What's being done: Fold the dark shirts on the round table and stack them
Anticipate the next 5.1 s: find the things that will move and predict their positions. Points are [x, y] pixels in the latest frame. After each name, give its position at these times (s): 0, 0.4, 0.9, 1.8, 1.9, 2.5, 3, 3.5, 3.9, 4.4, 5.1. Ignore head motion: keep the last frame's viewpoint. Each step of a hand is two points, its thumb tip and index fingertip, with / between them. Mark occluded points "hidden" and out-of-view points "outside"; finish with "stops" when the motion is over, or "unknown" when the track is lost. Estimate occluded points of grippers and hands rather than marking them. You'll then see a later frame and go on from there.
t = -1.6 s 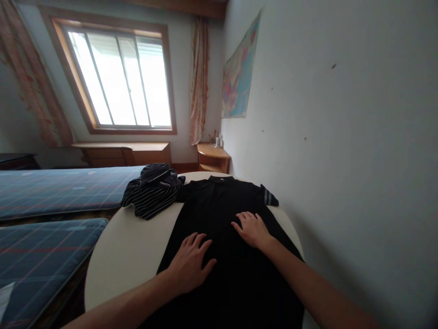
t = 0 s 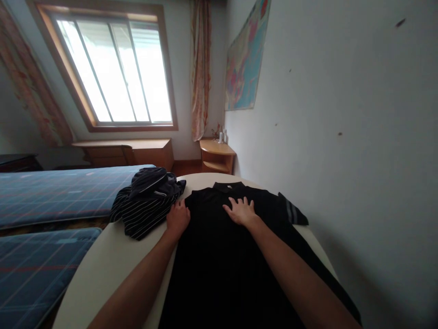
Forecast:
left hand: [187, 207]/[185, 199] [187, 208]/[191, 205] [199, 213]/[194, 201] [190, 222]/[197, 214] [189, 224]/[195, 214] [189, 222]/[198, 219] [189, 219]/[192, 218] [188, 219]/[191, 217] [192, 219]/[200, 213] [201, 228]/[203, 215] [201, 229]/[202, 215]
right hand: [224, 204]/[230, 198] [224, 204]/[228, 197] [224, 204]/[222, 197] [219, 209]/[216, 203] [221, 209]/[216, 206] [214, 207]/[210, 205] [195, 201]/[197, 195] [202, 193]/[201, 189] [199, 196]/[200, 191] [225, 204]/[228, 198] [264, 202]/[269, 193]

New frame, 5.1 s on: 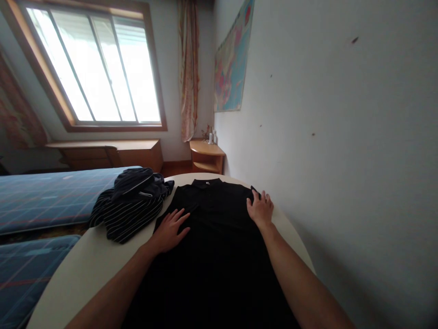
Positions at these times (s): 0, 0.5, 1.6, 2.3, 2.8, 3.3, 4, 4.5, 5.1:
left hand: [188, 228]/[190, 214] [187, 228]/[189, 215] [188, 227]/[189, 215] [187, 228]/[191, 215] [190, 223]/[188, 211] [190, 217]/[186, 206] [190, 223]/[188, 208] [183, 238]/[183, 220] [199, 228]/[194, 215]
right hand: [249, 199]/[254, 190] [259, 204]/[254, 197] [231, 209]/[232, 200] [225, 192]/[233, 187] [225, 194]/[229, 192] [223, 203]/[234, 196] [229, 212]/[233, 201] [225, 235]/[231, 217] [228, 227]/[232, 213]

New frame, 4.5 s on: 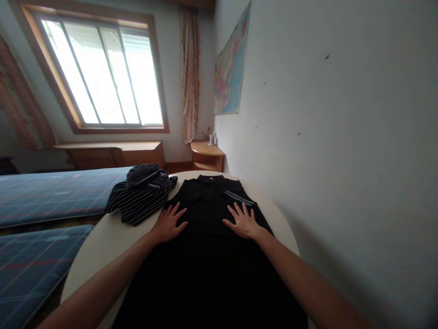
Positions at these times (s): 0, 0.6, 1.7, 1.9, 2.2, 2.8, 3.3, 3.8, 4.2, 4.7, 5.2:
black polo shirt: [211, 238] [211, 235] [212, 237] [212, 236] [212, 233] [214, 234] [211, 230] [212, 229] [208, 229] stops
left hand: [187, 223]/[186, 209] [200, 215]/[196, 204] [219, 214]/[221, 200] [225, 210]/[228, 197] [230, 209]/[231, 199] [231, 207]/[231, 199] [224, 199]/[226, 194] [223, 195]/[225, 194] [217, 199]/[221, 197] [214, 200]/[217, 198] [217, 201]/[221, 197]
right hand: [222, 220]/[229, 206] [226, 214]/[229, 203] [226, 218]/[231, 206] [245, 204]/[247, 199] [253, 202]/[257, 205] [249, 196]/[251, 194] [228, 204]/[227, 196] [228, 215]/[229, 212] [217, 234]/[215, 222] [218, 246]/[215, 225] [232, 198]/[231, 201]

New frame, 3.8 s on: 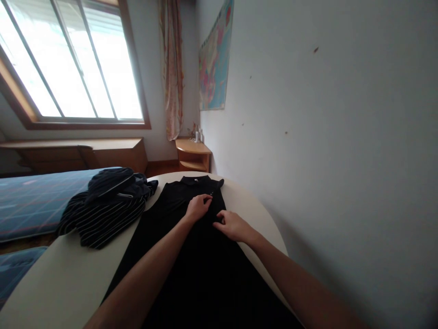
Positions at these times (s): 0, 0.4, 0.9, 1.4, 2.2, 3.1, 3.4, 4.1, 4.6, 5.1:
black polo shirt: [197, 241] [193, 242] [193, 242] [193, 240] [197, 239] [195, 237] [192, 233] [194, 230] [190, 230] [189, 239]
left hand: [210, 200]/[212, 198] [203, 205]/[207, 202] [199, 206]/[203, 204] [202, 207]/[207, 203] [202, 206]/[208, 202] [200, 206]/[206, 202] [200, 207]/[204, 199] [202, 196]/[203, 190] [219, 260]/[222, 249] [218, 299]/[233, 277]
right hand: [214, 225]/[216, 220] [202, 249]/[201, 233] [203, 266]/[200, 237] [219, 203]/[218, 206] [220, 176]/[218, 178] [211, 180]/[209, 178] [204, 199]/[204, 193] [213, 210]/[210, 207] [217, 218]/[212, 209] [222, 220]/[225, 215]

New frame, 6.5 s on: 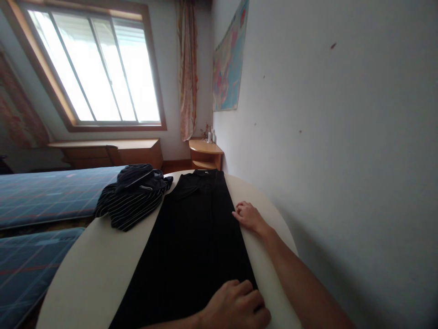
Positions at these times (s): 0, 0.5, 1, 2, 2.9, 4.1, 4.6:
black polo shirt: [198, 229] [199, 230] [204, 239] [199, 237] [200, 236] [217, 235] [218, 233]
left hand: [265, 321]/[260, 314] [251, 324]/[255, 277] unknown
right hand: [233, 212]/[236, 217] [224, 215]/[222, 210] [224, 214]/[222, 204] [187, 194]/[191, 194] [184, 194]/[183, 189] [211, 205]/[214, 206] [211, 199]/[213, 200]

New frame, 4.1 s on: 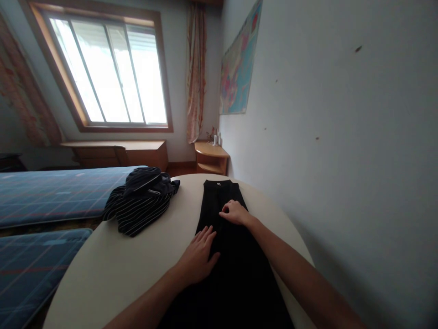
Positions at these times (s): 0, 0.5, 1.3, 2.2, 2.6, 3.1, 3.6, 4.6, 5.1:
left hand: [217, 254]/[217, 234] [213, 259]/[214, 249] [218, 274]/[225, 246] [210, 289]/[222, 275] [206, 313]/[210, 290] outside/[201, 323] [207, 299]/[216, 290] [195, 243]/[204, 234] [191, 238]/[198, 228]
right hand: [220, 213]/[223, 214] [220, 206]/[222, 207] [220, 223]/[224, 210] [221, 213]/[216, 211] [221, 214]/[216, 213] [222, 214]/[216, 210] [221, 212]/[216, 209] [213, 230]/[212, 218] [181, 321]/[179, 299]

